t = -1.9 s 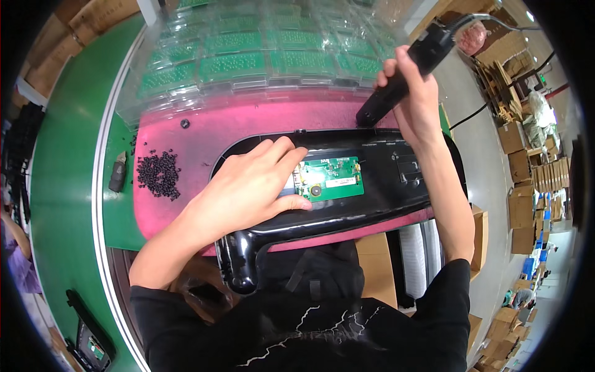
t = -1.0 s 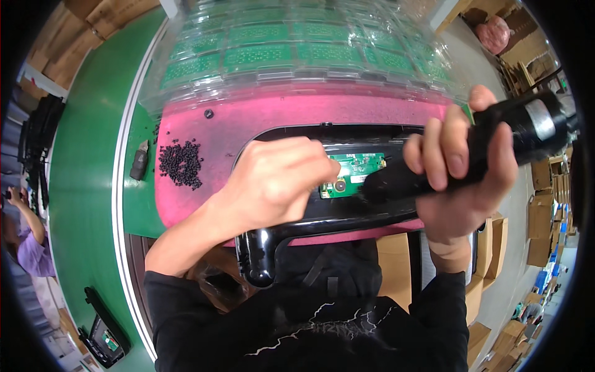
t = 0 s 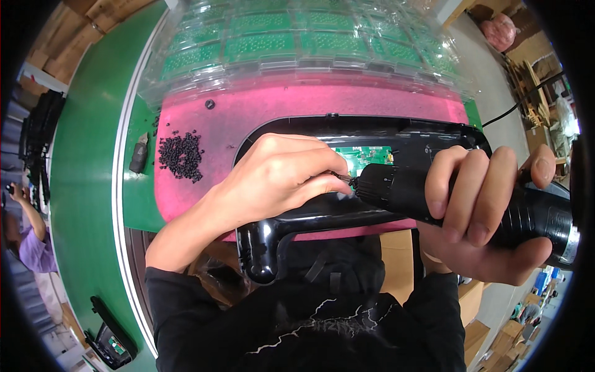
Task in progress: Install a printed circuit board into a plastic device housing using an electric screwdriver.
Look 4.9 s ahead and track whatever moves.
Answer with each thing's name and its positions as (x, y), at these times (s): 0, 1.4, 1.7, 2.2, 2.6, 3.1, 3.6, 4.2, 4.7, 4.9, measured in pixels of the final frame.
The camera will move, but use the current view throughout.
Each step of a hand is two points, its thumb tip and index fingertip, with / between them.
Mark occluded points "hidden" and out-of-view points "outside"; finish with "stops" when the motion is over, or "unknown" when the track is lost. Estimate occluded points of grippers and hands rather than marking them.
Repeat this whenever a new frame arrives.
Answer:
black electric screwdriver: (465, 206) (467, 204) (480, 145) (468, 131) (462, 129) (449, 199) (427, 140) (408, 119) (408, 93) (423, 124)
left hand: (337, 186)/(335, 170) (337, 183)/(338, 171) (327, 164)/(327, 158) (339, 195)/(335, 187) (336, 188)/(330, 181) (338, 185)/(345, 174) (318, 139)/(316, 136) (324, 160)/(312, 147) (322, 161)/(317, 151) (322, 166)/(316, 154)
right hand: (536, 276)/(545, 160) (527, 271)/(539, 180) (493, 136)/(479, 91) (473, 124)/(448, 88) (459, 123)/(438, 83) (517, 286)/(537, 175) (448, 139)/(417, 84) (397, 131)/(359, 70) (381, 122)/(346, 84) (415, 132)/(383, 104)

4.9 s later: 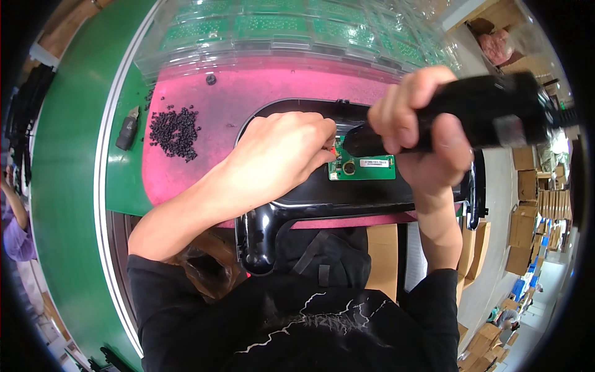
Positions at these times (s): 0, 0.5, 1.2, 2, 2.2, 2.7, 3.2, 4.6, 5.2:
black electric screwdriver: (451, 117) (473, 166) (466, 185) (450, 161) (444, 153) (451, 174) (462, 186) (477, 149) (437, 97)
black plastic housing: (359, 169) (359, 169) (359, 169) (359, 169) (359, 169) (359, 169) (359, 169) (359, 169) (365, 181)
green circuit board: (362, 161) (362, 161) (362, 161) (362, 161) (362, 161) (362, 161) (362, 161) (362, 161) (362, 174)
left hand: (326, 153)/(320, 140) (346, 152)/(349, 140) (353, 172)/(355, 157) (337, 142)/(343, 129) (341, 146)/(337, 136) (340, 161)/(342, 150) (342, 174)/(346, 160) (298, 107)/(304, 86) (300, 125)/(301, 112)
right hand: (448, 122)/(411, 94) (557, 221)/(538, 148) (536, 248)/(524, 173) (438, 175)/(408, 126) (417, 186)/(391, 120) (469, 184)/(436, 135) (532, 253)/(523, 174) (474, 152)/(447, 130) (490, 136)/(481, 124)

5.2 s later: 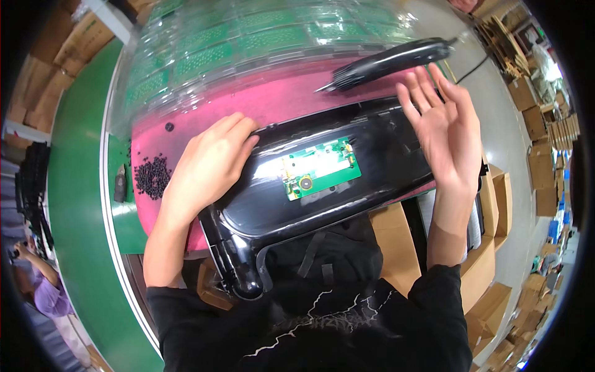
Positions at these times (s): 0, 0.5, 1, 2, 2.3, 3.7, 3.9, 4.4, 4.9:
black electric screwdriver: (390, 62) (375, 69) (359, 75) stops
black plastic housing: (330, 175) (282, 109) (47, 189) (88, 288) stops
green circuit board: (321, 169) (189, 199) (127, 253) (91, 291) stops
black plastic housing: hidden hidden (388, 240) (442, 248) (495, 269) (329, 181) (305, 181) (316, 172) (304, 169)
left hand: (251, 141)/(250, 129) (94, 218)/(84, 200) (43, 246)/(50, 254) (350, 296)/(363, 288) (397, 303)/(432, 283) (251, 149)/(246, 124) (240, 149)/(222, 147) (248, 139)/(232, 141) (235, 136)/(223, 134)
right hand: (453, 80)/(440, 71) (492, 202)/(494, 199) (397, 234)/(397, 234) (465, 261)/(459, 270) (544, 274)/(538, 256) (507, 358)/(519, 247) (317, 165)/(310, 149) (180, 31)/(185, 17) (182, 13)/(166, 10)

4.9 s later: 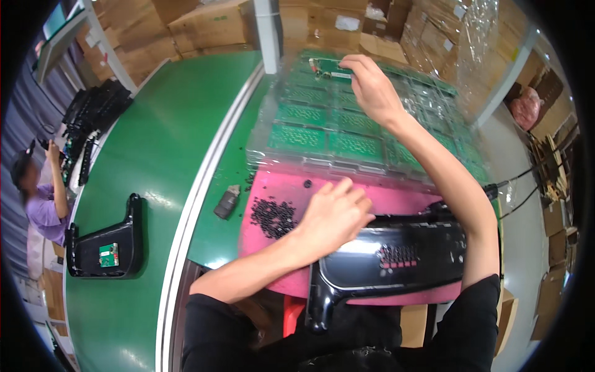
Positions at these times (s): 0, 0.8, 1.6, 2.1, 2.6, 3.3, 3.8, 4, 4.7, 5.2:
black electric screwdriver: (444, 206) (444, 206) (444, 206) (444, 206) (444, 206) (459, 174) (448, 192) (449, 211) (449, 223) (464, 207)
black plastic housing: (395, 259) (384, 247) stops
green circuit board: (333, 71) (394, 249) (367, 249) (369, 252) (386, 242) stops
left hand: (369, 216)/(360, 211) (365, 259)/(380, 224) (338, 261)/(352, 230) (339, 264)/(354, 229) (351, 254)/(359, 220) (280, 187)/(281, 182) (349, 197)/(354, 191) (368, 216)/(372, 210) (371, 219)/(375, 213) (364, 227)/(378, 223)
right hand: (355, 77)/(344, 65) (416, 284)/(434, 237) (396, 263)/(403, 234) (399, 265)/(404, 235) (410, 262)/(419, 223) (474, 172)/(492, 156) (491, 170)/(474, 161) (502, 203)/(491, 186) (497, 227)/(490, 200) (483, 194)/(465, 179)

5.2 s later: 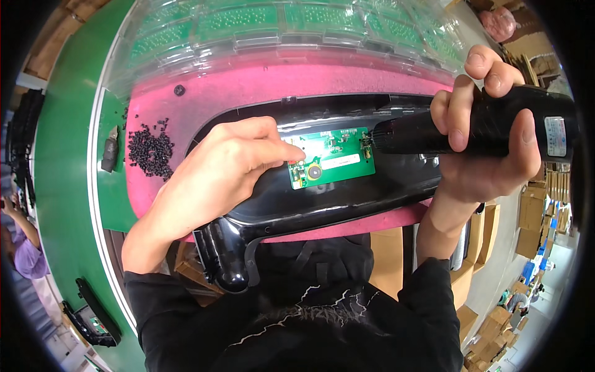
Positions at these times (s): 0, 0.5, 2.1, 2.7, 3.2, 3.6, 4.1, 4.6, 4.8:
black electric screwdriver: (474, 126) (459, 107) (355, 226) (328, 122) (345, 75) (425, 194) (454, 210) (458, 214) (460, 207)
left hand: (276, 162)/(300, 152) (263, 164)/(304, 151) (274, 152)/(277, 130) (251, 133)/(260, 115) (254, 150)/(265, 118) (274, 162)/(286, 121) (291, 180)/(293, 134) (295, 178)/(308, 147) (303, 182)/(296, 159)
right hand: (534, 139)/(494, 82) (512, 100)/(462, 58) unknown

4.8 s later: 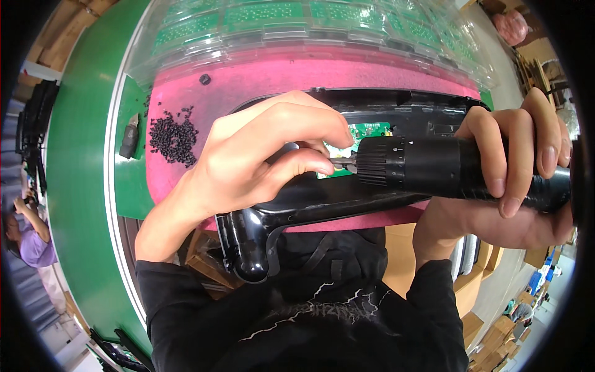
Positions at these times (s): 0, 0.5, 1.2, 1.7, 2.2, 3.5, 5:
black electric screwdriver: (460, 167) (455, 172) (452, 176) (440, 168) (385, 200) (478, 182) (470, 75)
left hand: (335, 159)/(335, 132) (336, 164)/(334, 138) (325, 159)/(325, 144) (322, 146)/(319, 121) (308, 134)/(311, 107) (337, 181)/(348, 135) unknown
right hand: (559, 223)/(553, 161) (553, 245)/(552, 175) (536, 282)/(544, 185) (512, 309)/(497, 153) (387, 314)/(353, 134) unknown

